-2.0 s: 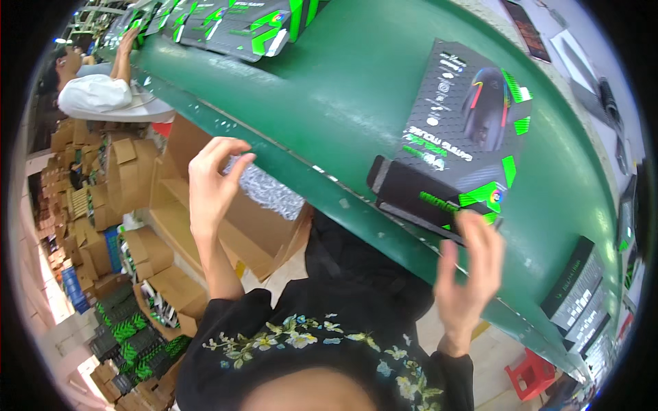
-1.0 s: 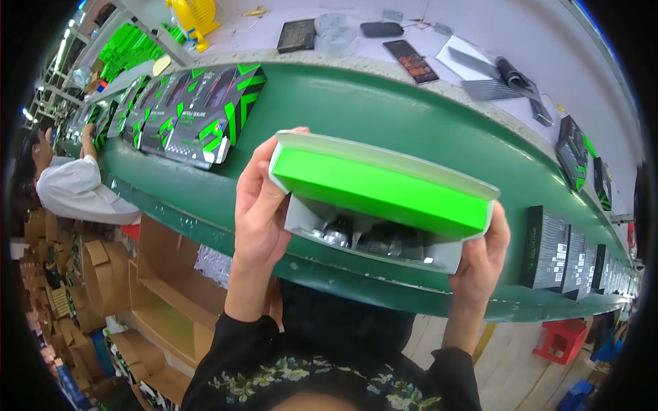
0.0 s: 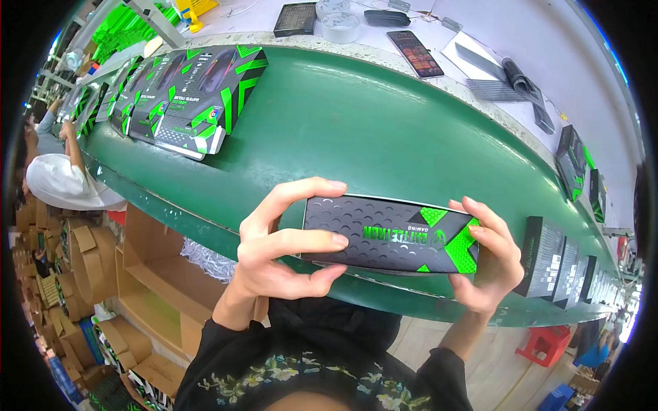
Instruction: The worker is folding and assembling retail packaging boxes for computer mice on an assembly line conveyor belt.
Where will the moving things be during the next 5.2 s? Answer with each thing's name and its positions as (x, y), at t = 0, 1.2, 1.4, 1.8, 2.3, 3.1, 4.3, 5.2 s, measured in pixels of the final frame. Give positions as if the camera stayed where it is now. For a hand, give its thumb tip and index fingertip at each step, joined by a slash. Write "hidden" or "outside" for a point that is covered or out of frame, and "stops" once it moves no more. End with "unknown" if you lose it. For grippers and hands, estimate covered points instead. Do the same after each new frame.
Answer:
black and green mouse box: (391, 235) (392, 230) (390, 228) (398, 223) (412, 227) (503, 247) stops
black and green mouse box: (214, 99) (214, 99) (214, 99) (214, 99) (214, 99) (285, 133) (326, 162) (325, 163)
left hand: (339, 269)/(341, 243) (318, 251)/(341, 235) (319, 250)/(342, 234) (391, 254)/(360, 183) (303, 214)/(350, 128) (277, 201)/(292, 171) (271, 193)/(265, 189) (271, 202)/(267, 194)
right hand: (446, 274)/(465, 230) (475, 270)/(470, 218) (472, 267)/(466, 217) (477, 262)/(468, 213) (488, 225)/(503, 174) (386, 215)/(386, 184) (395, 216)/(400, 210) (345, 274)/(338, 259)

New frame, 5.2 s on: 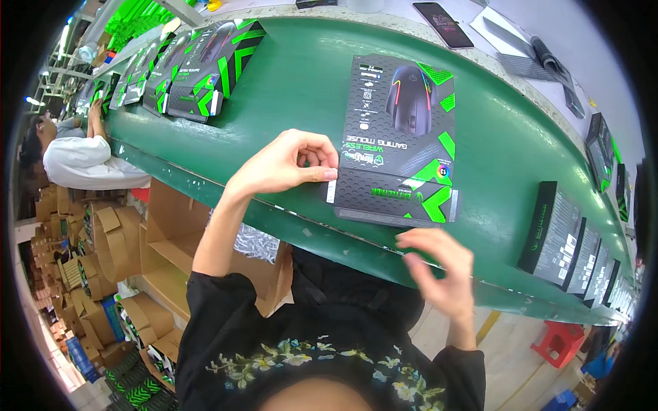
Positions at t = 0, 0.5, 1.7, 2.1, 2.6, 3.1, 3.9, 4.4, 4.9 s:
black and green mouse box: (399, 141) (406, 144) (407, 143) (408, 148) (391, 197) (402, 201) (415, 193) (405, 196) (397, 194)
left hand: (336, 179)/(331, 170) (335, 179)/(330, 170) (334, 204)/(356, 177) (292, 115)/(327, 85) (307, 186)/(324, 198) (334, 248)/(332, 202) (336, 218)/(323, 168) (336, 232)/(320, 177) (306, 228)/(330, 208)
right hand: (410, 256)/(406, 240) (469, 223)/(472, 209) (462, 234)/(453, 201) (504, 180)/(501, 131) (505, 232)/(482, 216) (472, 282)/(481, 207) (440, 236)/(458, 200) (468, 263)/(461, 227) (482, 258)/(483, 192)

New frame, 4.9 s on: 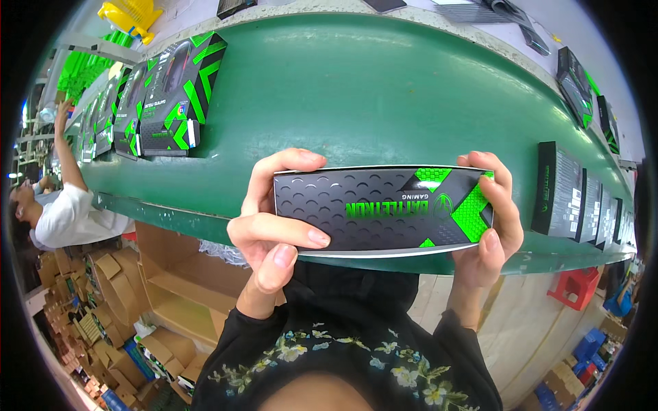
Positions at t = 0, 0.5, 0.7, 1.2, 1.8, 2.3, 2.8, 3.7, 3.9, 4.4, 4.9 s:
black and green mouse box: (382, 210) (382, 153) (381, 142) (490, 147) stops
black and green mouse box: (181, 97) (181, 97) (181, 97) (181, 97) (181, 97) (181, 97) (181, 97) (188, 95) (189, 99) (261, 113) (271, 113)
left hand: (292, 264)/(311, 235) (374, 182)/(318, 141) (302, 116)/(312, 65) (318, 94)/(320, 77) (293, 90)/(294, 72) (319, 114)/(325, 95) (299, 108)/(303, 87) (200, 152)/(185, 117) (206, 155)/(204, 120) (267, 197)/(241, 153) (214, 165)/(213, 154)
right hand: (488, 246)/(478, 173) (410, 182)/(462, 123) (468, 136)/(461, 92) (465, 40)/(463, 21) outside (335, 2)/outside (330, 3)/outside (328, 2)/outside (326, 2)/outside outside (324, 132)/(313, 110)

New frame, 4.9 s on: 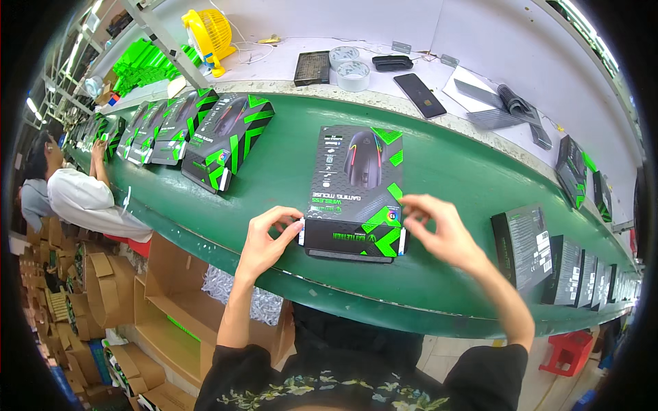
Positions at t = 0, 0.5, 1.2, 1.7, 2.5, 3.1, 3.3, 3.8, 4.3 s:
black and green mouse box: (356, 193) (360, 193) (361, 195) (361, 195) (365, 197) (361, 195) (354, 196) (361, 195) (370, 200)
left hand: (301, 225)/(301, 214) (306, 221)/(302, 219) (212, 284)/(210, 283) (208, 285)/(206, 288) (308, 243)/(302, 214) (303, 247)/(296, 217) (296, 255)/(294, 220) (289, 233)/(324, 215) (296, 203)/(307, 171)
right hand: (410, 223)/(404, 203) (412, 235)/(413, 229) (408, 97)/(414, 82) (427, 118)/(428, 96) (411, 237)/(413, 232) (409, 239)/(413, 236) (412, 254)/(418, 250) (420, 256)/(421, 220) (439, 215)/(431, 182)

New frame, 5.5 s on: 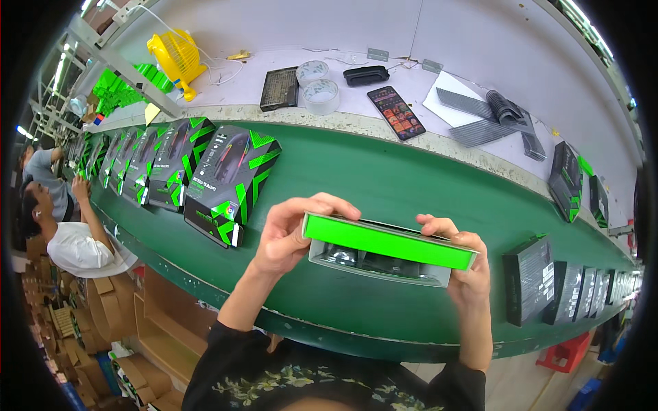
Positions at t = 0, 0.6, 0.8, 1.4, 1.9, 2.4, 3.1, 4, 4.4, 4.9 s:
black and green mouse box: (386, 250) (395, 239) (396, 253) (394, 249) (399, 257) (401, 251) (508, 273) stops
black and green mouse box: (232, 183) (232, 183) (232, 183) (232, 183) (232, 183) (232, 183) (246, 184) (347, 222) (351, 221) (355, 223)
white adhesive backing strip: hidden hidden hidden hidden hidden hidden (253, 239) (395, 275) (398, 274) (407, 273)
left hand: (315, 233)/(325, 199) (316, 245)/(339, 236) (320, 257)/(336, 267) (354, 270)/(347, 237) (332, 281)/(351, 246) (348, 279)/(364, 261) (218, 192)/(192, 176) (293, 258)/(290, 253) (296, 258)/(291, 254) (294, 264)/(291, 263)
right hand: (460, 270)/(449, 234) (467, 268)/(457, 238) (469, 272)/(449, 256) (437, 279)/(448, 249) (468, 282)/(449, 247) (465, 280)/(451, 242) (522, 242)/(530, 217) (400, 267)/(404, 262) (405, 267)/(409, 262) (412, 266)/(417, 262)

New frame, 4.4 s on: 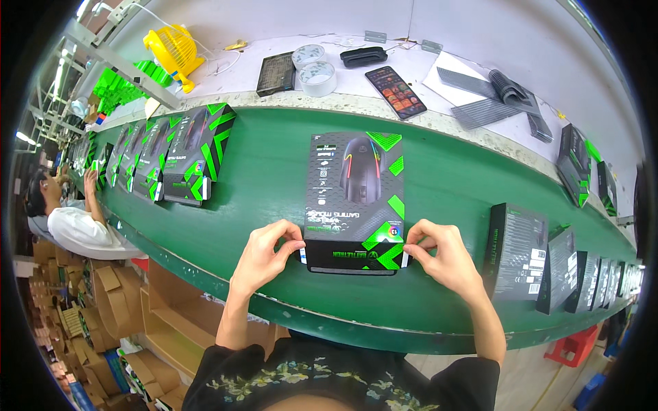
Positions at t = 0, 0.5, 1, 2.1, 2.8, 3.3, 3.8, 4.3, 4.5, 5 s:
black and green mouse box: (355, 202) (359, 203) (349, 213) (346, 189) (337, 230) (353, 222) (364, 209) (366, 224) (366, 230) (359, 238)
white adhesive backing strip: (405, 258) (414, 256) (309, 328) hidden hidden hidden hidden hidden hidden hidden
left hand: (302, 242)/(296, 238) (300, 248)/(297, 246) (184, 309)/(180, 306) (259, 202)/(276, 165) (261, 229)/(280, 230) (308, 235)/(293, 207) (316, 219)/(290, 196) (324, 252)/(296, 230) (324, 263)/(299, 235) (304, 283)/(319, 257)
right hand: (411, 248)/(415, 244) (418, 248)/(423, 244) (307, 329)/(297, 318) (439, 215)/(428, 175) (455, 285)/(417, 219) (425, 243)/(422, 206) (427, 224)/(445, 188) (433, 255)/(451, 227) (431, 260)/(449, 235) (433, 280)/(430, 256)

